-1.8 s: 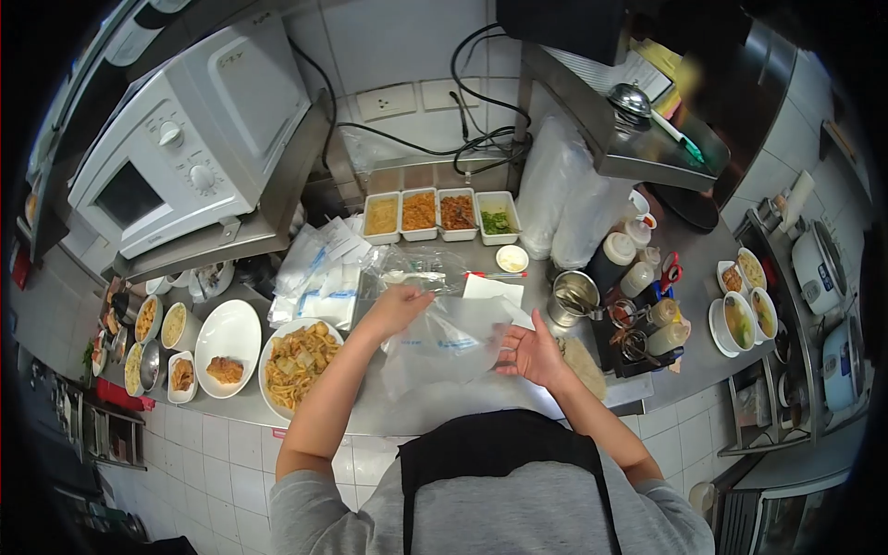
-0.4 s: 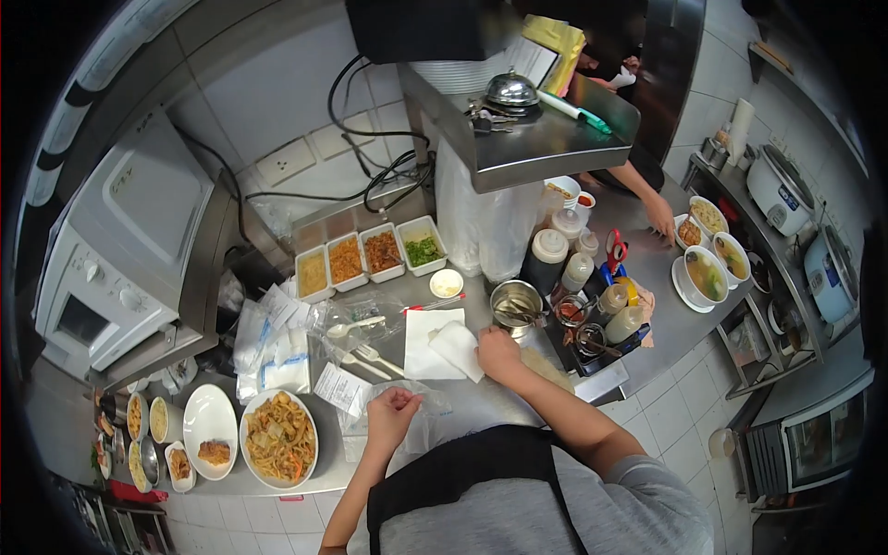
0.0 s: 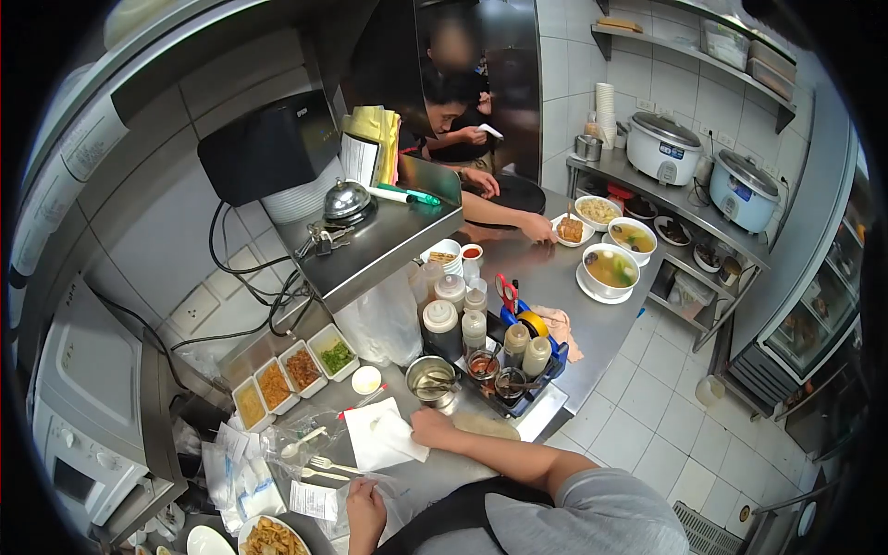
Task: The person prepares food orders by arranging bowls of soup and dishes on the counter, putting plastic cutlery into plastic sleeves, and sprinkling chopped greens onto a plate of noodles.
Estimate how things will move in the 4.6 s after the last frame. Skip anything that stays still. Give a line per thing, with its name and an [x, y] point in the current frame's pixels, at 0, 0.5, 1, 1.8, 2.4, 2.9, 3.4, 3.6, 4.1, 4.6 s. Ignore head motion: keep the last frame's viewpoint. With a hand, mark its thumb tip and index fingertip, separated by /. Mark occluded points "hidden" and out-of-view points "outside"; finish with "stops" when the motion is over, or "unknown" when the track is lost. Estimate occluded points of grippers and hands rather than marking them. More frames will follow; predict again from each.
clear plastic sleeve with blue print: [368, 511] [368, 510] [388, 506] [384, 494] [385, 475] [394, 495] [384, 500] [387, 498] [388, 498] [396, 496]
folded white napkin bundle: [402, 434] [407, 434] [407, 463] hidden hidden [397, 511] [385, 517] [387, 516] [400, 507] [401, 513]
left hand: [378, 492]/[378, 488] [364, 481]/[362, 474] [370, 490]/[368, 466] [382, 485]/[375, 454] [380, 474]/[355, 442] [350, 499]/[366, 490] [343, 500]/[357, 489] [340, 503]/[353, 491] [384, 506]/[375, 487] [396, 508]/[368, 495]
right hand: [419, 433]/[415, 421] [423, 435]/[410, 431] [420, 465]/[409, 457] [390, 477]/[365, 469] [402, 482]/[375, 475] [422, 497]/[411, 497] [411, 505]/[401, 507] [413, 501]/[405, 503] [411, 496]/[397, 492] [438, 476]/[422, 442]

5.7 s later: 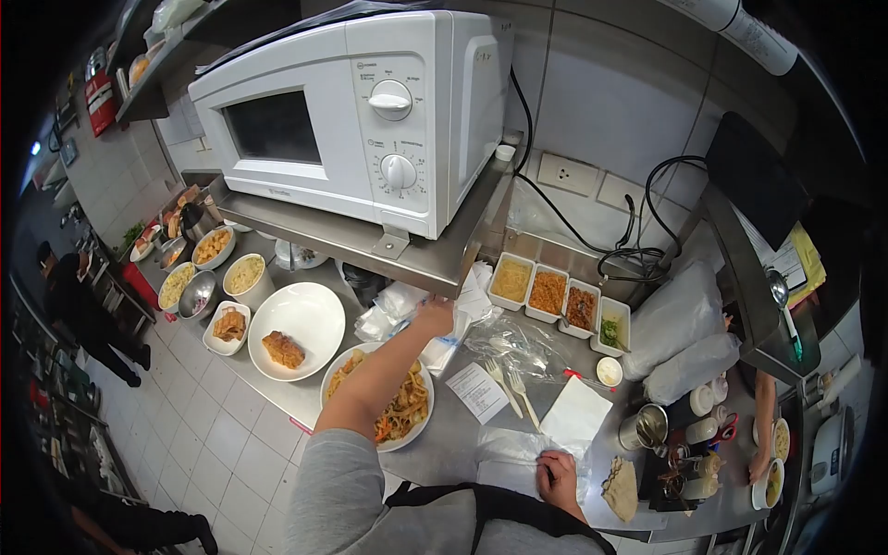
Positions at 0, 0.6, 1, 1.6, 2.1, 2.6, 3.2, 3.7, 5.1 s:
clear plastic sleeve with blue print: [524, 462] [524, 461] [523, 461] [518, 463] [522, 471] [529, 477] [522, 465] [508, 463] [508, 471]
folded white napkin bundle: [511, 476] [508, 475] [507, 475] [506, 476] [514, 485] [509, 483] [507, 447] [492, 454] [488, 467]
left hand: [447, 318]/[447, 300] [453, 323]/[449, 298] [452, 324]/[449, 299] [504, 412]/[518, 389] [507, 468]/[513, 446] [518, 458]/[534, 437] [474, 486]/[477, 482] [457, 483]/[462, 478] [514, 477]/[523, 452]
right hand: [542, 469]/[541, 462] [541, 468]/[541, 463] [541, 468]/[541, 463] [542, 467]/[539, 463] [552, 474]/[552, 452] [547, 458]/[551, 447] [564, 497]/[565, 496] [564, 490]/[561, 489] [517, 490]/[533, 458]

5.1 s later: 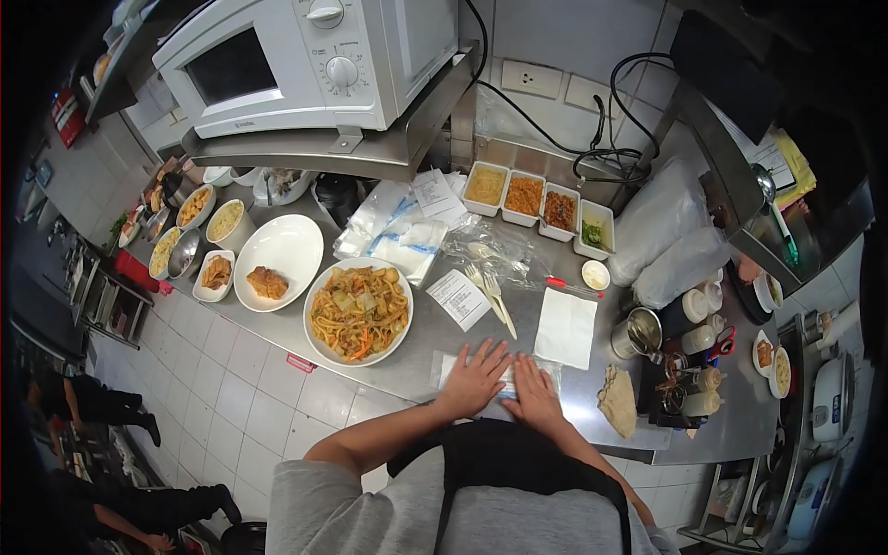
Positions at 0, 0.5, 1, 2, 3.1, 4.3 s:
clear plastic sleeve with blue print: [495, 379] [509, 389] [543, 344] [557, 342] [554, 373] [600, 365]
folded white napkin bundle: [475, 375] [478, 398] [523, 385] [551, 379] [551, 375] [598, 372]
left hand: [502, 385]/[509, 357] [494, 378]/[485, 372] [525, 358]/[524, 339] [545, 340]/[544, 345] [537, 353]/[542, 355] [586, 363]/[593, 338]
right hand: [507, 400]/[521, 364] [568, 397]/[559, 394] [536, 369]/[530, 349] [566, 361]/[567, 346] [573, 372]/[566, 366] [706, 422]/[704, 427]

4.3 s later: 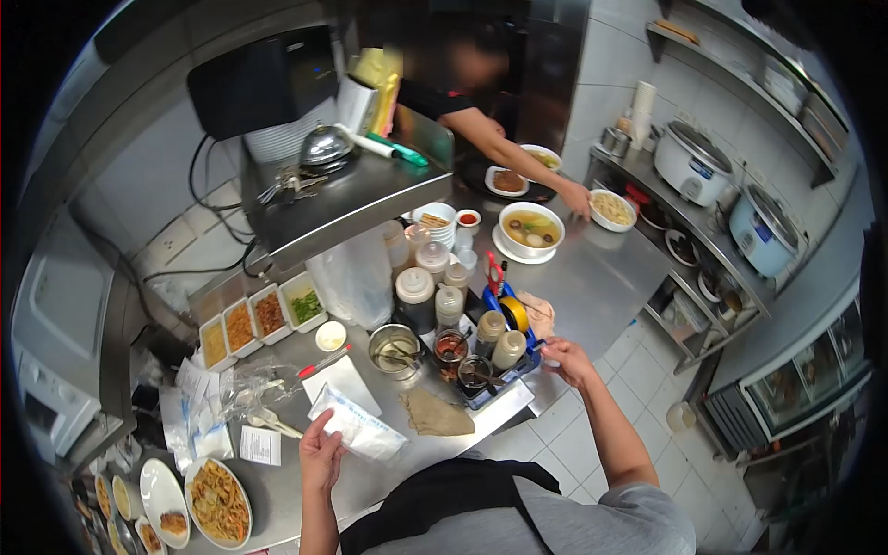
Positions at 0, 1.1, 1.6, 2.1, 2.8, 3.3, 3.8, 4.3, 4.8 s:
clear plastic sleeve with blue print: [357, 423] [249, 448] [209, 402] [204, 403] [284, 445] [252, 464] [238, 484] [218, 482] [163, 444]
folded white napkin bundle: [361, 430] [279, 441] [237, 393] [231, 392] [253, 425] [271, 449] [255, 469] hidden hidden
left hand: [340, 434]/[330, 411] [254, 458]/[255, 440] [239, 418]/[231, 396] [237, 421]/[221, 401] [284, 441]/[260, 411] [255, 432]/[255, 429] [240, 459]/[240, 456] [230, 470]/[228, 467] [164, 416]/[162, 414]
right hand: [542, 348]/[545, 352] [267, 425]/[239, 378] [262, 420]/[248, 385] [247, 398]/[260, 371] [292, 419]/[288, 411] [270, 429]/[270, 425] [249, 453]/[244, 445] [228, 461]/[231, 453] [271, 429]/[274, 426]

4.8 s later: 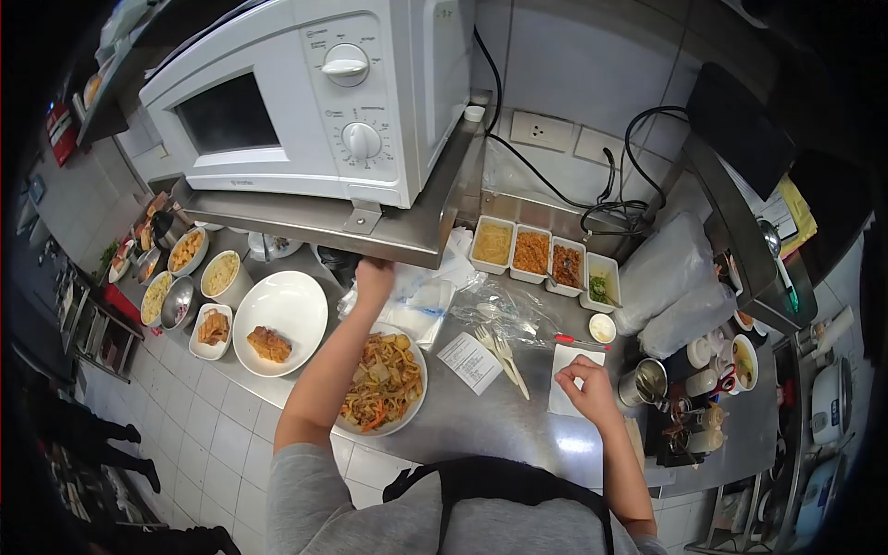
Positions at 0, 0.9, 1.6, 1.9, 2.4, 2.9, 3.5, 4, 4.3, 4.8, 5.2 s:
white plastic fork: [512, 365] [549, 367] [549, 412] [549, 412] [549, 412] [542, 406] [560, 378] stops
white plastic fork: [495, 354] [530, 371] [525, 416] [525, 416] [525, 416] [525, 416] [504, 422] [555, 381] stops
pair of white plastic spoons: [502, 315] [502, 315] [518, 321] [515, 322] [565, 323] [571, 370] stops
crinkled clear plastic wrapper: [505, 314] [505, 314] [514, 308] [505, 301] [507, 282] [487, 348] [386, 518] [509, 537] [567, 517] [585, 497] hidden
left hand: [397, 262]/[391, 256] [486, 378]/[475, 333] [488, 330]/[476, 287] [485, 323]/[476, 292] [476, 289]/[466, 263] [448, 366]/[426, 333] [380, 529]/[341, 504] [512, 534]/[496, 518] [554, 530]/[555, 519] [560, 495]/[558, 494] [557, 512]/[560, 508]
right hand: [559, 379]/[561, 379] [552, 387]/[553, 380] [539, 329]/[535, 319] [533, 328]/[533, 320] [599, 348]/[599, 347] [554, 431]/[558, 424] [530, 426]/[527, 420] [517, 546]/[501, 512] [562, 514]/[558, 509] [582, 495]/[581, 493] [551, 485]/[549, 474]

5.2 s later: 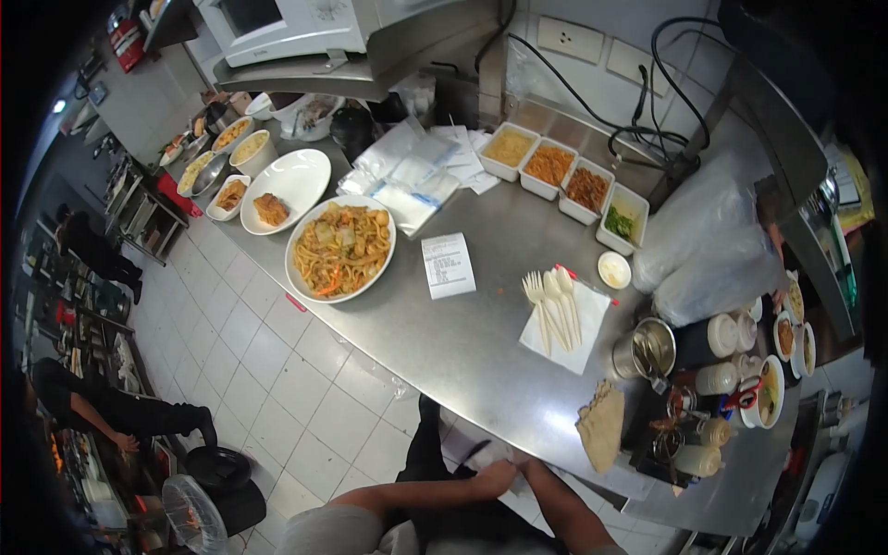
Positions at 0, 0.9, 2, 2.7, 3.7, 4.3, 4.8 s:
white plate of stir-fried noodles: [340, 248] [340, 250] [495, 391] [510, 399] [483, 372] [497, 337] [497, 337]
beige cloth: [601, 425] [601, 425] [593, 421] [571, 401] [574, 412] [574, 412] hidden
left hand: [503, 478]/[509, 476] [339, 298]/[341, 280] [432, 421]/[449, 395] [483, 331]/[490, 338] [411, 367]/[414, 385] [578, 196]/[577, 198] [589, 197]/[589, 199]
right hand: [514, 447]/[517, 434] [501, 425]/[503, 413] [608, 410]/[610, 406] [583, 384]/[590, 387] [604, 365]/[603, 362] [607, 232]/[610, 229] [607, 239]/[608, 235]

